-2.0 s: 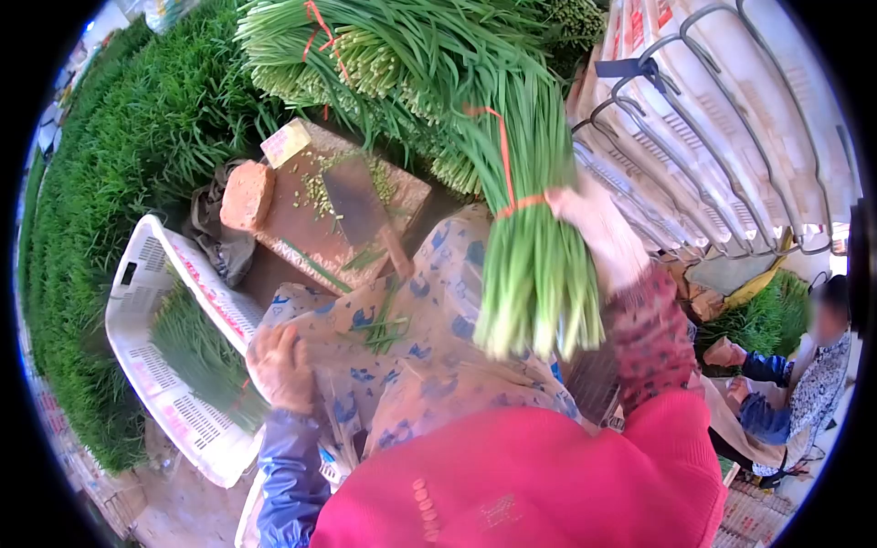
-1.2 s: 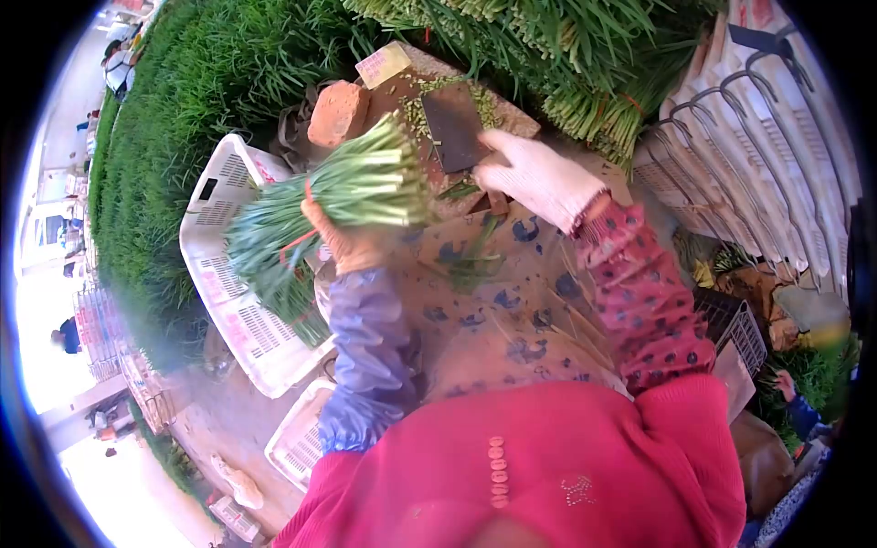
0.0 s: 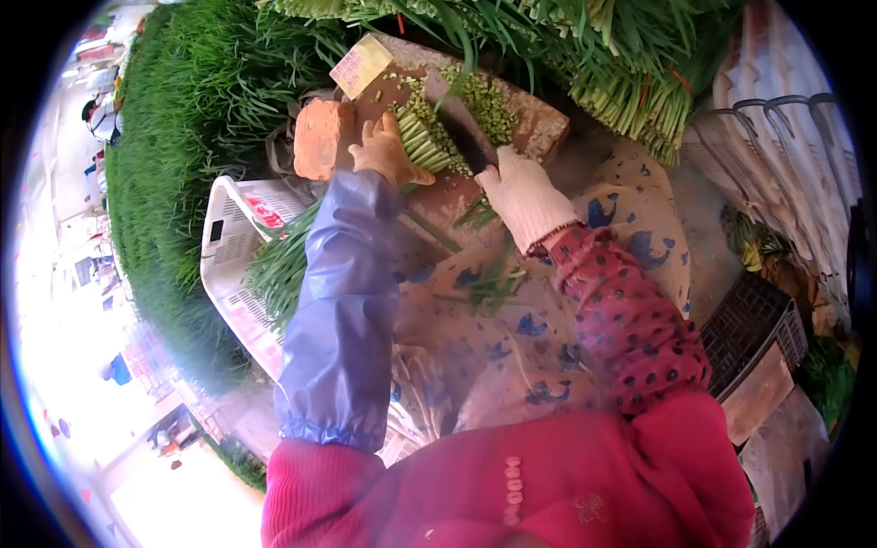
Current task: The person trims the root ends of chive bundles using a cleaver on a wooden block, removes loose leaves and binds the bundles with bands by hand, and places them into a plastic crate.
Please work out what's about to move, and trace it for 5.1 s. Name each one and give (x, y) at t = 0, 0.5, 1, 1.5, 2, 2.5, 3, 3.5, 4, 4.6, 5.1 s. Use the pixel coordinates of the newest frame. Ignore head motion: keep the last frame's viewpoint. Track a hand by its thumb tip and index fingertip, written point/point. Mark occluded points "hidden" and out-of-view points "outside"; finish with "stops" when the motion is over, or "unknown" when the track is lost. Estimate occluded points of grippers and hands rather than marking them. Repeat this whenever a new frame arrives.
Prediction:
chive bundle with red band: (370, 178) (325, 219) (330, 217) (341, 216) (455, 348) (272, 392) (283, 386) (309, 357) (333, 347) (340, 354) (355, 354)
cleaver with wooden handle: (462, 126) (441, 138) (397, 102) (477, 160) (483, 188) (492, 231) stops
left hand: (424, 183)/(385, 119) (429, 177)/(393, 126) (426, 166)/(398, 129) (392, 224)/(354, 158) (402, 371)/(401, 358) (202, 370)/(237, 306) (238, 385)/(224, 361) (264, 380)/(261, 349) (266, 362)/(268, 331) (276, 355)/(279, 329) (291, 365)/(288, 339)
right hand: (485, 177)/(503, 173) (478, 208)/(498, 192) (434, 149)/(443, 141) (521, 203)/(539, 190) (486, 305)/(424, 313) (340, 476)/(318, 424) (415, 331)/(397, 325) (489, 431)/(476, 402) (457, 475)/(449, 469) (417, 363)/(420, 345) (467, 463)/(472, 443)

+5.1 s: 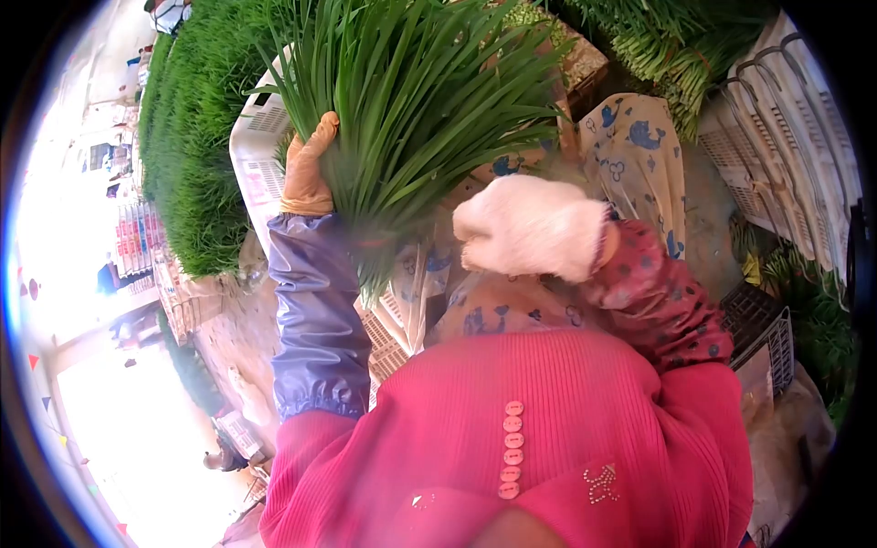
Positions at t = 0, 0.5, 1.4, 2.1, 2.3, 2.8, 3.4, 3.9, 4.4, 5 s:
chive bundle with red band: (391, 137) (397, 132) (409, 134) (405, 132) (399, 138) (472, 192) (504, 180) (507, 182) (500, 180) (494, 173)
left hand: (329, 121)/(337, 105) (345, 122)/(350, 108) (349, 124)/(349, 111) (365, 124)/(356, 114) (350, 134)/(343, 121) (409, 228)/(385, 121) (474, 165)/(453, 127) (470, 171)/(449, 128) (470, 171)/(443, 127) (466, 163)/(439, 124)
right hand: (473, 254)/(481, 243) (469, 133)/(487, 123) (538, 87)/(534, 91) (462, 203)/(452, 153) (466, 208)/(453, 164) (508, 186)/(499, 141) (690, 91)/(687, 74) (606, 119)/(600, 113) (626, 132)/(627, 134) (568, 116)/(571, 93)

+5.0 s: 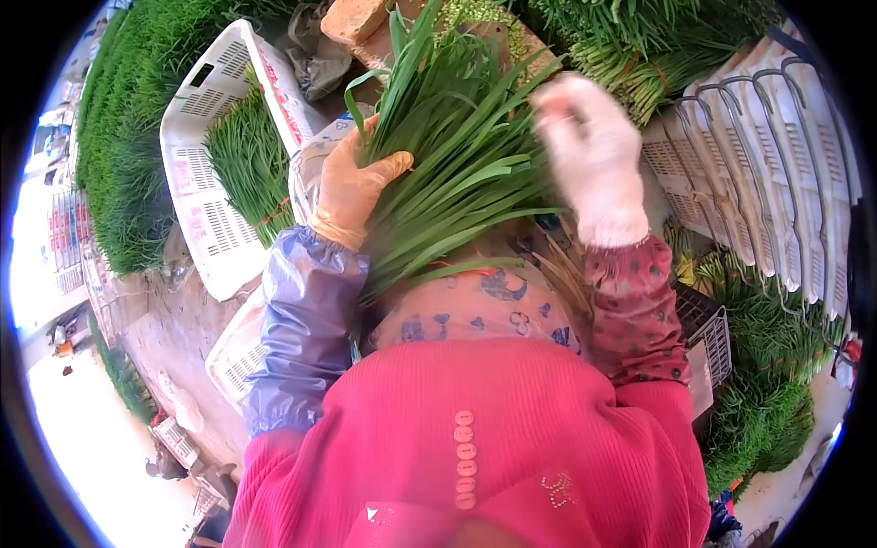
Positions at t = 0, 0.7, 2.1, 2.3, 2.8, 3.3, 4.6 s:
chive bundle with red band: (438, 171) (387, 188) (398, 144) (395, 166) (378, 245) (348, 248) (311, 181)
left hand: (410, 159)/(385, 116) (377, 138)/(352, 114) (359, 153)/(337, 124) (360, 156)/(341, 130) (196, 213)/(206, 190) (177, 301)/(232, 248) (237, 197)/(269, 111)
right hand: (530, 119)/(536, 96) (406, 222)/(404, 179) (392, 246)/(392, 203) (418, 284)/(435, 242) (426, 267)/(421, 226) (432, 246)/(420, 227) outside

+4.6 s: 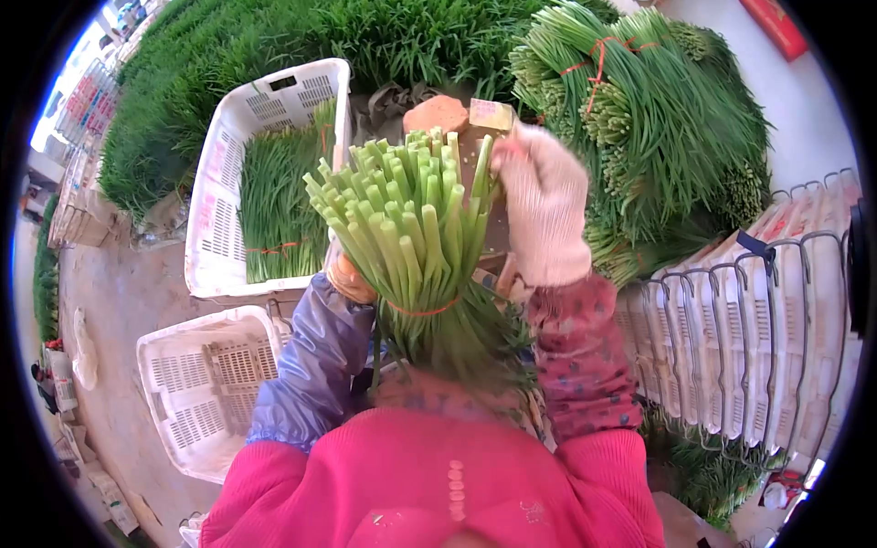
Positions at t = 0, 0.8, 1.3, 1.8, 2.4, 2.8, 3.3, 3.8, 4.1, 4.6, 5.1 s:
chive bundle with red band: (418, 260) (416, 240) (424, 247) (501, 202) (366, 163) (192, 181) (269, 199) (303, 196) (305, 192) (285, 189) (265, 185)
left hand: (335, 232)/(390, 184) (368, 222)/(398, 183) (381, 236)/(418, 187) (481, 281)/(413, 143) (347, 149)/(337, 111) (167, 139)/(169, 122) (268, 163)/(253, 150) (309, 150)/(275, 143) (311, 142)/(284, 133) (302, 144)/(295, 131) (290, 223)/(292, 208)
right hand: (506, 150)/(502, 154) (462, 284)/(455, 276) (566, 190)/(556, 177) (482, 225)/(542, 166) (404, 282)/(437, 203) (482, 288)/(486, 267) (444, 305)/(451, 296) (441, 291)/(445, 296) (438, 288)/(446, 296) (427, 283)/(431, 286) (484, 253)/(489, 236)

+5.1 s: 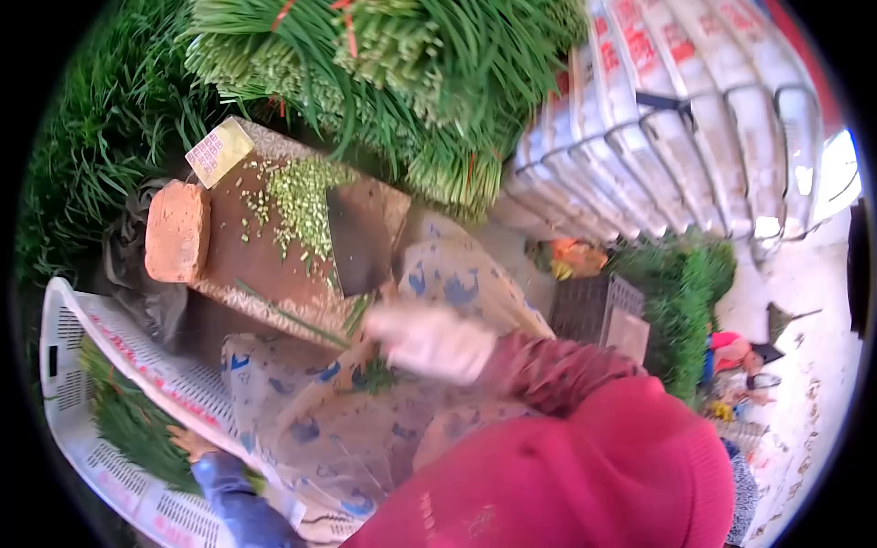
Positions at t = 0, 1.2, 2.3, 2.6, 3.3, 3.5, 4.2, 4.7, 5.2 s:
left hand: (195, 437)/(179, 423) (384, 364)/(367, 342) (328, 390)/(291, 367) (324, 374)/(311, 364) (316, 341)/(303, 340) (318, 331)/(304, 332) (314, 337)/(297, 336) (341, 259)/(245, 208) unknown
right hand: (392, 350)/(375, 328) (490, 336)/(490, 336) (609, 127)/(604, 96) outside (557, 5)/(550, 0) (553, 8)/(545, 5) outside outside unknown

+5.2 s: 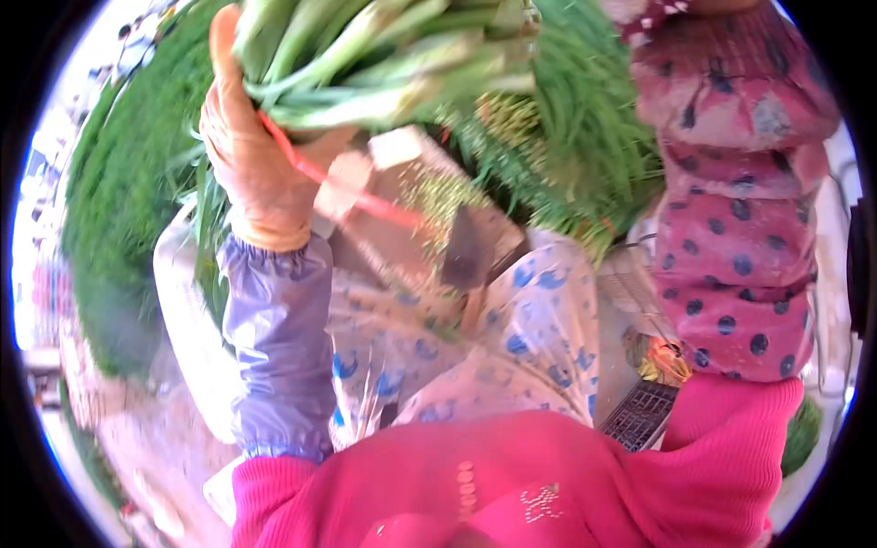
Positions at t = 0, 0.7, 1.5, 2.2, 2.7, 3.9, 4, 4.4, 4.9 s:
cleaver with wooden handle: (467, 249) (469, 247) (461, 214) (446, 219) (425, 191) hidden hidden (470, 246) (470, 246)
chive bundle with red band: (370, 68) (336, 240) (329, 246) (326, 248) (331, 245) (366, 217) (369, 255) (335, 315) (342, 343)
left hand: (357, 108)/(248, 30) (385, 262)/(370, 199) (419, 250)/(399, 187) (423, 241)/(404, 197) (420, 238)/(410, 204) (302, 197)/(328, 162) (279, 232)/(302, 200) (249, 330)/(253, 298) (303, 375)/(305, 353)
right hand: outside (463, 284)/(483, 280) (472, 258)/(479, 258) (460, 267)/(471, 261) (439, 240)/(444, 234) (475, 269)/(471, 204) (507, 258)/(507, 203) (425, 329)/(422, 279) (426, 361)/(413, 322)

